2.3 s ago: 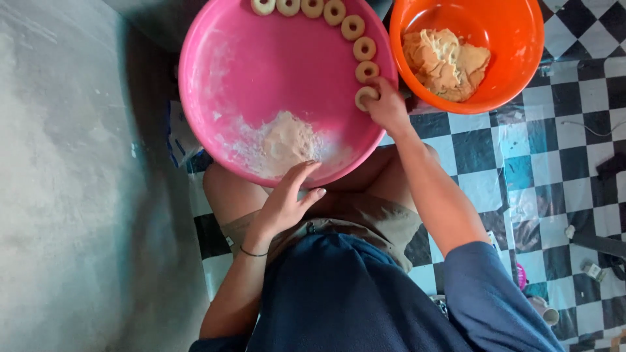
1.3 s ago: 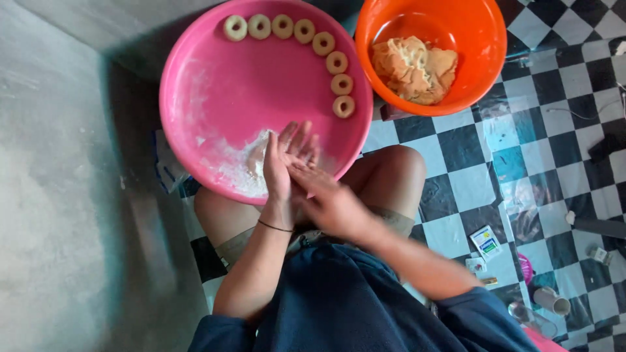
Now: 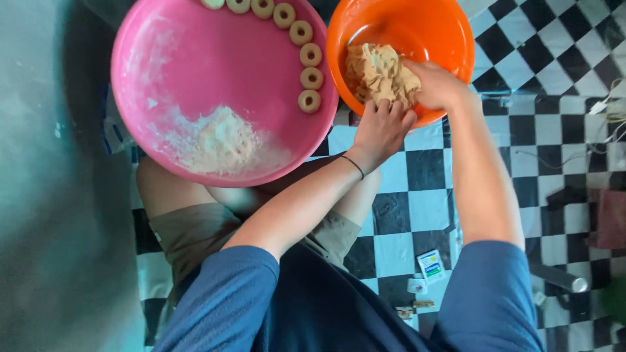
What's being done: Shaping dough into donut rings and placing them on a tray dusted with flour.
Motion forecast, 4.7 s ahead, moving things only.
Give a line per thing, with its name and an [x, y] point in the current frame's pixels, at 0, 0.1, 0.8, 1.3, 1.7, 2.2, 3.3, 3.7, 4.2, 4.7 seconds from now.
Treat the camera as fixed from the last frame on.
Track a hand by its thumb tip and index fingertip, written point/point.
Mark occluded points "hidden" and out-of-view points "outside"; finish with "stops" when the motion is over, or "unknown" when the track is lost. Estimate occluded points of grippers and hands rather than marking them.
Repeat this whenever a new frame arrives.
small piece of dough: hidden [410, 81] [465, 43] [282, 131] hidden hidden [205, 107] [214, 115] hidden hidden
left hand: [403, 123]/[401, 113] [401, 124]/[399, 117] [407, 118]/[407, 108] [258, 90]/[288, 82] [170, 106]/[194, 130] [110, 143]/[145, 96] [229, 96]/[238, 69] [188, 87]/[211, 94] [150, 110]/[185, 74] [129, 107]/[167, 72]
right hand: [422, 96]/[402, 58] [424, 94]/[404, 67] [460, 61]/[462, 32] [288, 144]/[270, 101] [184, 133]/[166, 108] [84, 212]/[63, 140] [208, 90]/[179, 57] [208, 74]/[198, 44] [118, 174]/[116, 104] [150, 151]/[155, 94]

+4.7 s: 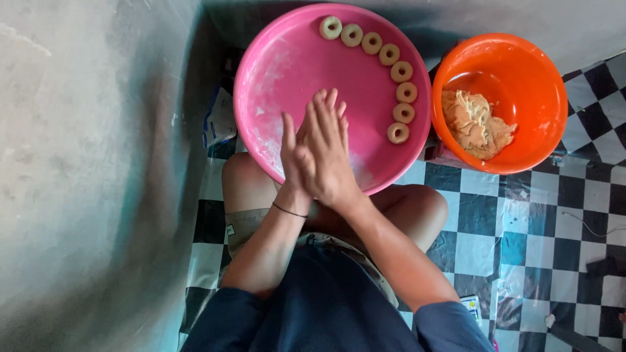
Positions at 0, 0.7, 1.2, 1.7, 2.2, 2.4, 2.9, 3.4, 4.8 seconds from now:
small piece of dough: hidden hidden hidden hidden hidden [323, 150] hidden hidden [364, 163]
left hand: [284, 112]/[320, 90] [315, 119]/[332, 130] [305, 122]/[339, 101] [303, 122]/[340, 104] [314, 127]/[340, 122] [306, 128]/[318, 135] [281, 136]/[325, 111] [301, 109]/[331, 99] [350, 142]/[373, 150]
right hand: [290, 154]/[309, 106] [352, 117]/[371, 76] [297, 164]/[303, 115] [306, 164]/[315, 124] [329, 109]/[359, 74] [328, 134]/[332, 102] [277, 180]/[290, 136] [311, 110]/[338, 71] [383, 132]/[369, 97]

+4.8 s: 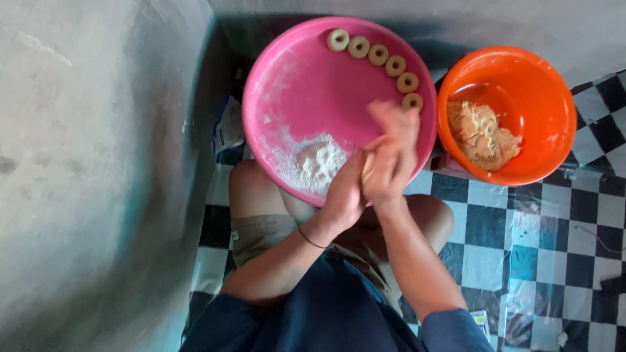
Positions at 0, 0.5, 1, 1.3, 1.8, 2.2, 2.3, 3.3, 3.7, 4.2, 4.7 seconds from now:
small piece of dough: [368, 168] [340, 155] [342, 155] [343, 156] [346, 157] [365, 160] [361, 161] [367, 146] [368, 165] [358, 173] [348, 167]
left hand: [354, 147]/[377, 155] [333, 132]/[350, 119] [323, 121]/[368, 109] [312, 129]/[348, 111] [340, 146]/[356, 135] [369, 165]/[366, 143] [369, 165]/[364, 147] [372, 177]/[373, 147] [364, 167]/[362, 142] [366, 177]/[367, 167] [326, 161]/[330, 149]
right hand: [386, 138]/[373, 103] [404, 136]/[393, 116] [326, 158]/[317, 119] [323, 175]/[324, 138] [387, 153]/[381, 122] [364, 177]/[367, 148] [362, 179]/[364, 148] [369, 163]/[374, 151] [379, 165]/[379, 155] [371, 186]/[374, 169] [379, 181]/[380, 165]

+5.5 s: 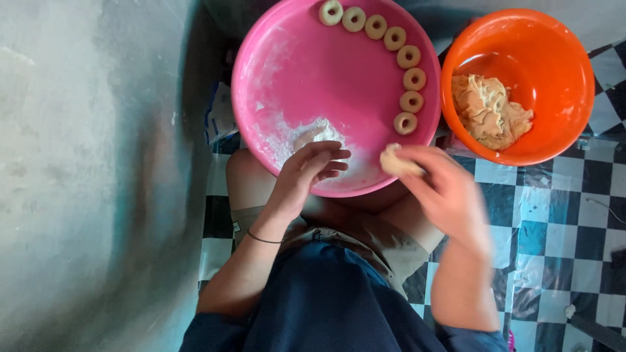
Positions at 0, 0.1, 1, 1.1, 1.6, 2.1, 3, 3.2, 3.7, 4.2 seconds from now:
small piece of dough: [399, 163] [402, 224] [365, 151] [354, 159] [335, 160] [324, 164] [348, 203] [335, 183] [308, 142] [342, 153]
left hand: [328, 155]/[340, 144] [323, 154]/[339, 146] [335, 166]/[335, 149] [332, 160]/[332, 145] [335, 154]/[345, 139] [334, 156]/[337, 141] [349, 164]/[382, 150] [333, 149]/[339, 168] [309, 140]/[306, 113] [338, 161]/[334, 147]
right hand: [402, 178]/[400, 160] [450, 222]/[441, 201] [392, 160]/[395, 143] [383, 172]/[385, 154] [346, 165]/[344, 148] [368, 151]/[366, 136] [427, 110]/[415, 82] [408, 131]/[398, 127] [351, 175]/[348, 152] [360, 159]/[363, 146]

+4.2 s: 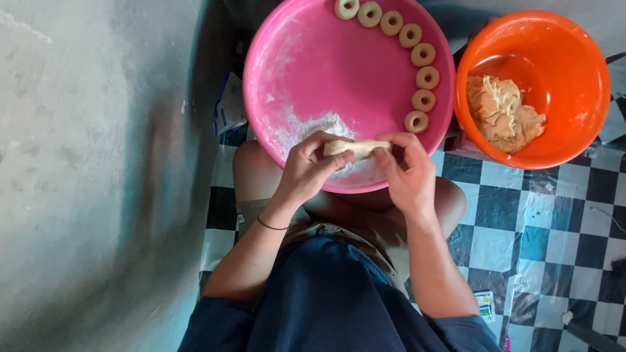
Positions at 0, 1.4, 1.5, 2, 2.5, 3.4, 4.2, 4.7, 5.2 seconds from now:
small piece of dough: [357, 149] [363, 162] [363, 166] [374, 162] [355, 167] [372, 162] [370, 165] [358, 161] [352, 167]
left hand: [353, 156]/[349, 142] [376, 175]/[375, 164] [370, 170]/[367, 160] [340, 164]/[347, 154] [353, 164]/[360, 145] [365, 165]/[369, 150] [361, 171]/[361, 151] [335, 151]/[340, 134] [350, 154]/[357, 143]
right hand: [374, 155]/[378, 143] [372, 181]/[381, 151] [377, 182]/[380, 160] [406, 170]/[411, 163] [360, 177]/[369, 152] [372, 174]/[376, 157] [372, 176]/[376, 161] [389, 178]/[389, 163] [350, 174]/[356, 159]

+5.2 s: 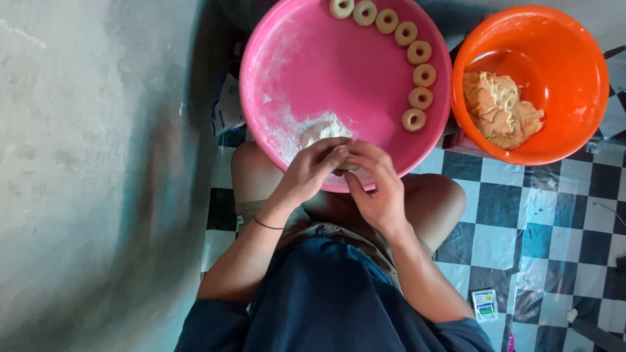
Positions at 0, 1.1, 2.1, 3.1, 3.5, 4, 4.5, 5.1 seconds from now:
small piece of dough: [346, 164] [356, 154] [359, 153] [359, 159] [356, 159] [370, 153] [341, 138] [361, 160]
left hand: [344, 151]/[350, 140] [330, 156]/[332, 142] [360, 158]/[360, 134] [359, 156]/[361, 138] [360, 163]/[358, 147] [340, 165]/[344, 151] [337, 138]/[343, 124] [358, 160]/[359, 144]
right hand: [344, 171]/[349, 156] [392, 169]/[392, 154] [364, 170]/[370, 151] [367, 169]/[380, 138] [357, 170]/[360, 147] [386, 161]/[390, 145] [345, 166]/[348, 155] [359, 173]/[368, 145]

